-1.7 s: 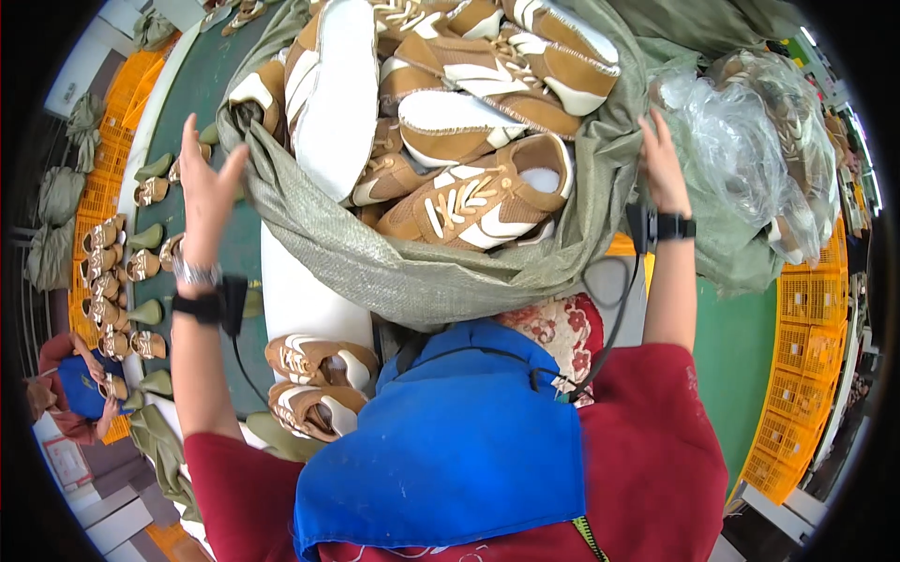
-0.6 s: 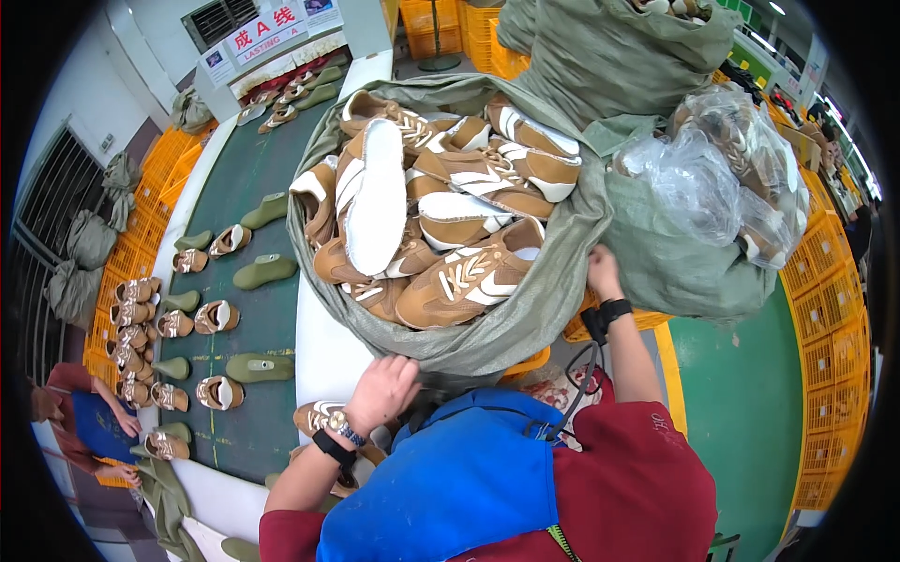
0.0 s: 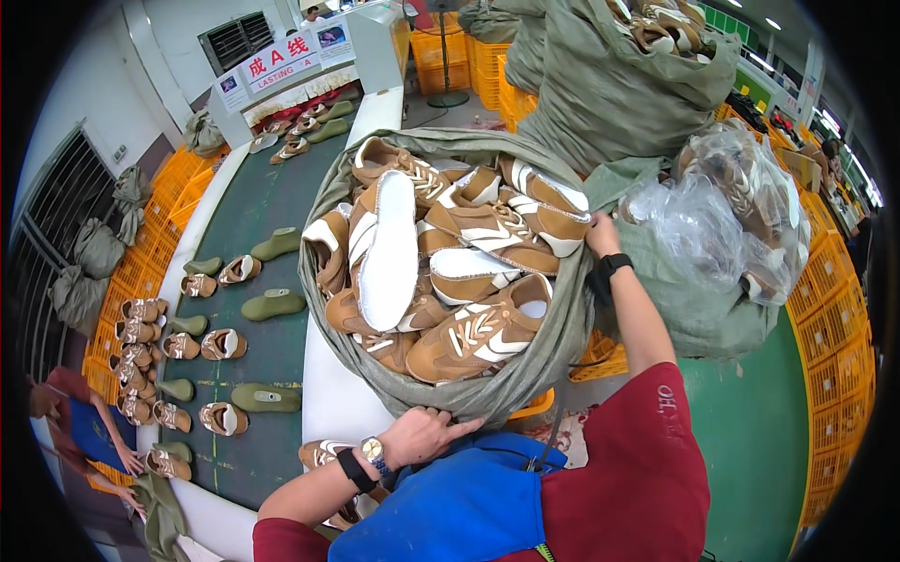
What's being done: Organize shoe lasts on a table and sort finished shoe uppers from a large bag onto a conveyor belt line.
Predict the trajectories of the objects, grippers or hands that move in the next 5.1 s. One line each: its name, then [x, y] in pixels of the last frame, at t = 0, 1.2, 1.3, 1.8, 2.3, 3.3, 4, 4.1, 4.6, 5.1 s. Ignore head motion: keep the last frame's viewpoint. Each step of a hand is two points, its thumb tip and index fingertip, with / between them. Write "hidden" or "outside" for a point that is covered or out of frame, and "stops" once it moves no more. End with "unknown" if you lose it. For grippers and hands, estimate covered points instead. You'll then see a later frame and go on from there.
brown and white shoe upper: [478, 333] [358, 522] [306, 492] [316, 504] [324, 474] [307, 466] stops
brown and white shoe upper: hidden [357, 437] [292, 398] [351, 404] [338, 411] [330, 405] stops
green shoe last: hidden [297, 523] [297, 523] [297, 523] [297, 523] [305, 525] [262, 458] [259, 450] [256, 436] [256, 436]
left hand: [448, 442]/[483, 418] [330, 504]/[308, 482] [311, 506]/[290, 481] [331, 519]/[318, 508] [327, 495]/[303, 490] outside outside outside outside outside
right hand: [586, 226]/[590, 218] [417, 451]/[357, 450] [336, 400]/[295, 375] [363, 391]/[372, 392] [363, 432]/[357, 410] [322, 549]/[318, 542] [277, 469]/[277, 471] [270, 459]/[271, 461] [277, 466]/[267, 465] [310, 433]/[296, 428]

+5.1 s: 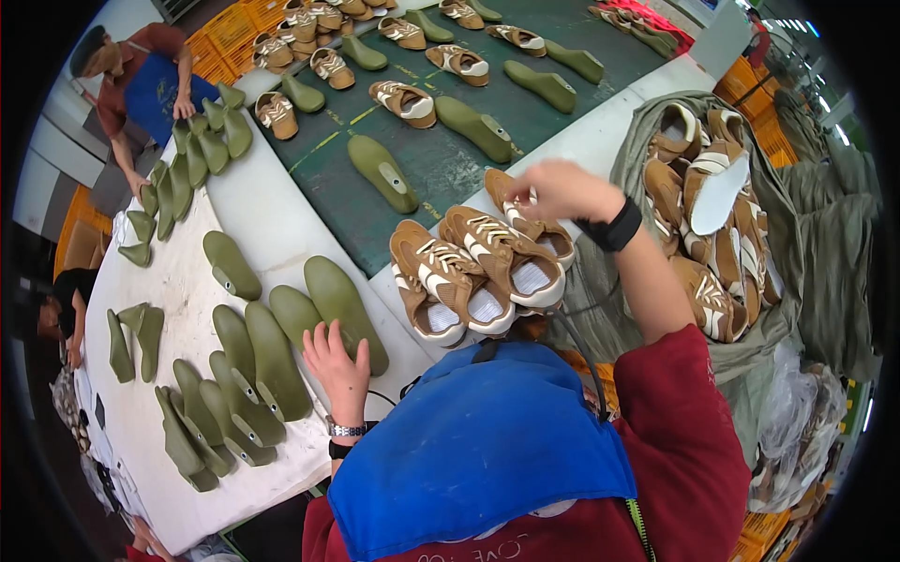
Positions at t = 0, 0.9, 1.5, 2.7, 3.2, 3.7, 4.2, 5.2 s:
brown and white shoe upper: [503, 256] [443, 233] [366, 224] [338, 143] stops
brown and white shoe upper: [453, 275] [453, 275] [453, 275] [453, 275] [424, 271] [425, 272] [438, 251] [383, 255]
left hand: [361, 347]/[335, 326] [416, 265]/[402, 236] [347, 242]/[347, 212] [367, 342]/[348, 321] [372, 338]/[349, 313] [422, 322]/[413, 300] [439, 293]/[419, 271] [353, 278]/[348, 267]
right hand: [525, 218]/[508, 200] [468, 244]/[467, 214] [429, 299]/[410, 260] [385, 189]/[366, 183] [450, 334]/[434, 317] [446, 340]/[429, 307] [459, 332]/[453, 322] [436, 251]/[425, 241]

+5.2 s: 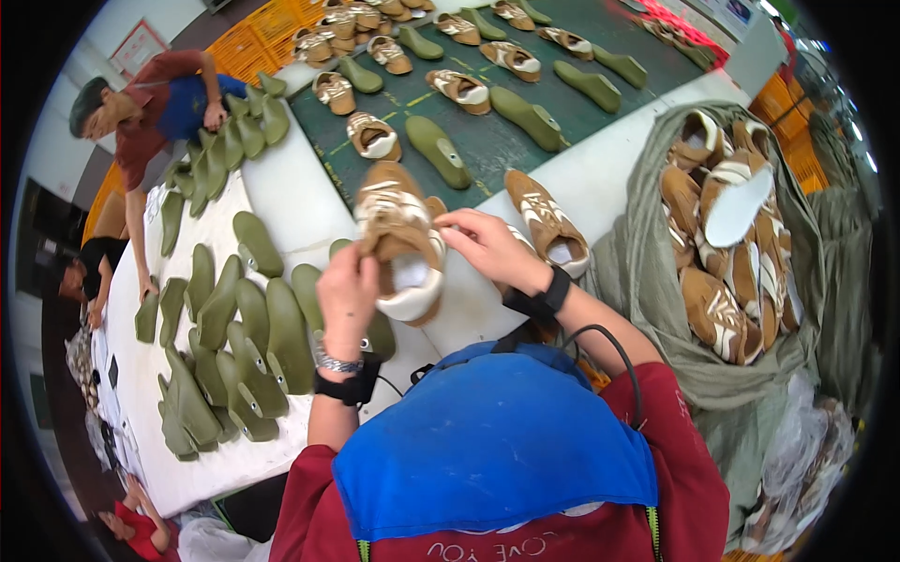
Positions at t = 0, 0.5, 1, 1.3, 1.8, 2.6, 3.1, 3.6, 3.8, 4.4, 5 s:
brown and white shoe upper: [399, 242] [363, 269] [376, 271] [444, 275] [458, 287] [458, 287] [458, 287] [458, 287] [458, 287] [462, 269] [449, 273]
green shoe last: [363, 302] [363, 302] [363, 302] [363, 302] [352, 304] [361, 218] [379, 198] [372, 205] [357, 206] stops
left hand: [366, 257]/[363, 248] [333, 286]/[330, 280] [360, 285]/[350, 279] [351, 328]/[337, 316] [370, 372]/[348, 355] [359, 379]/[344, 362] [350, 367]/[325, 341] [360, 342]/[339, 316] [360, 337]/[340, 309] [387, 325]/[365, 293] [360, 392]/[337, 381]
right hand: [446, 239]/[438, 230] [476, 326]/[471, 325] [405, 332]/[380, 300] [482, 320]/[472, 298] [342, 326]/[333, 311] [365, 239]/[361, 238] [397, 220]/[393, 223] [397, 227]/[381, 219] [349, 185]/[334, 172] [486, 336]/[488, 309] [473, 342]/[481, 321]

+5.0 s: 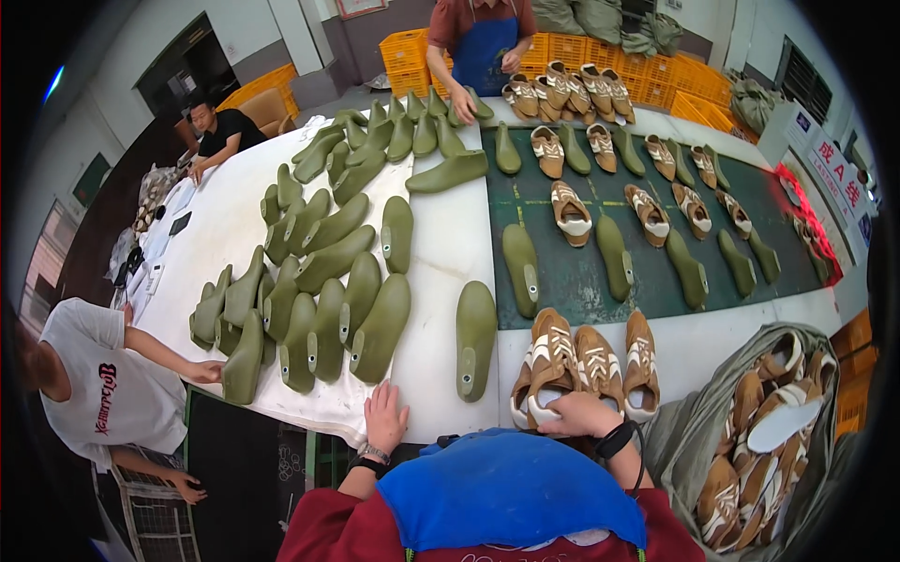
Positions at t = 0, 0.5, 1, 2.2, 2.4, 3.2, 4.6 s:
brown and white shoe upper: [551, 365] [547, 367] [541, 360] [533, 361] [536, 359] [533, 351] [527, 349]
left hand: [407, 408]/[395, 387] [414, 400]/[399, 385] [414, 396]/[399, 382] [412, 397]/[396, 383] [415, 398]/[399, 383] [417, 395]/[402, 381] [396, 392]/[384, 381]
right hand: [540, 430]/[553, 417] [544, 418]/[552, 407] [539, 410]/[546, 399] [531, 410]/[541, 394] [534, 412]/[543, 398] [546, 407]/[556, 398] [516, 405]/[532, 398]

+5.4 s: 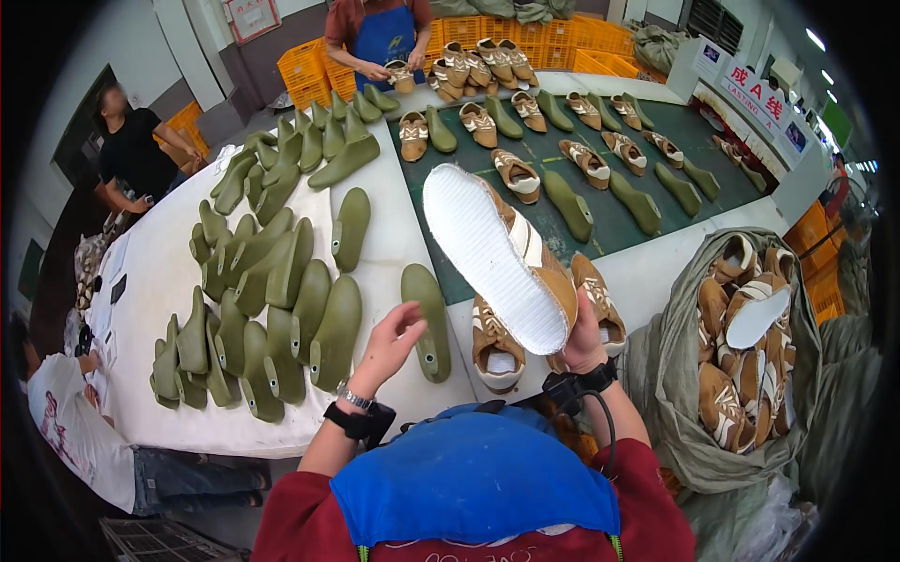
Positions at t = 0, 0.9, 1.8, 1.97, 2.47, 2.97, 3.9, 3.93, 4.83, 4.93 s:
brown and white shoe upper: [503, 259] [392, 306] [388, 317] [385, 318] [383, 282] [453, 225] [455, 188] stops
left hand: [423, 326]/[418, 305] [390, 325]/[405, 316] [392, 341]/[392, 319] [392, 342]/[391, 320] [381, 287]/[402, 283] [416, 326]/[420, 320] [436, 337]/[433, 323] [435, 337]/[433, 323] [430, 343]/[435, 340] [430, 343]/[436, 340]
right hand: [577, 288]/[535, 281] outside outside [574, 557]/outside [418, 330]/[421, 311] [456, 237]/[457, 229] [503, 385]/[498, 373] [503, 387]/[498, 375] [701, 323]/[721, 311] [726, 335]/[745, 326]

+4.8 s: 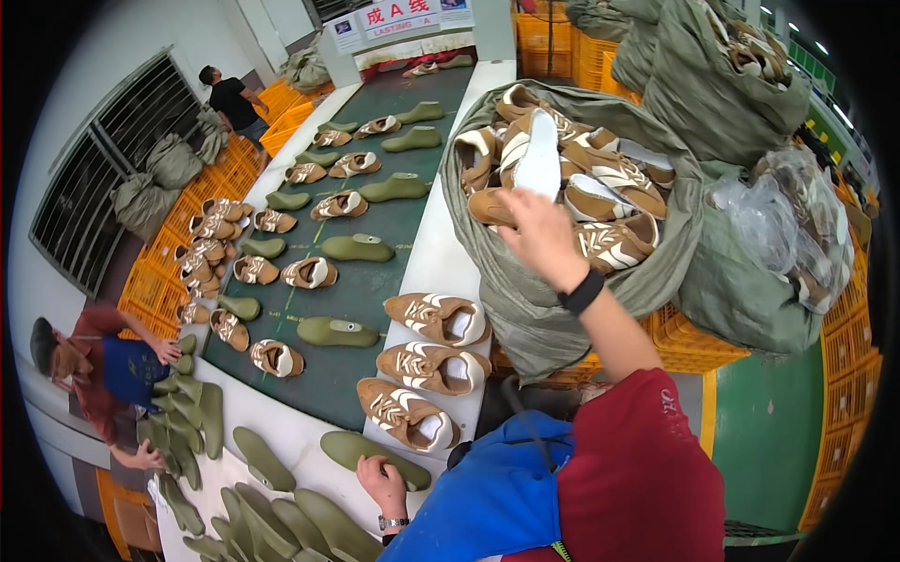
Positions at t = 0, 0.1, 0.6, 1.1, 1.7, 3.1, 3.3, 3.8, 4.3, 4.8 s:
brown and white shoe upper: [533, 159] [537, 161] [501, 149] [412, 409] [388, 377] [415, 375] stops
brown and white shoe upper: [612, 243] [612, 243] [612, 243] [612, 243] [612, 243] [413, 291] [434, 326] stops
left hand: [385, 467]/[385, 462] [386, 467]/[385, 461] [382, 462]/[377, 455] [392, 454]/[405, 428] [399, 422]/[380, 407] [423, 459]/[411, 441] [417, 470]/[405, 451] [398, 477]/[395, 466] [405, 490]/[405, 479] [420, 474]/[411, 464]
right hand: [500, 234]/[501, 207] [532, 209]/[536, 184] [593, 130]/[576, 136] [410, 331]/[403, 328] [437, 403]/[418, 391] [455, 325]/[445, 302] [431, 352]/[421, 347] [592, 454]/[587, 448] [592, 456]/[593, 449] [456, 418]/[453, 416]

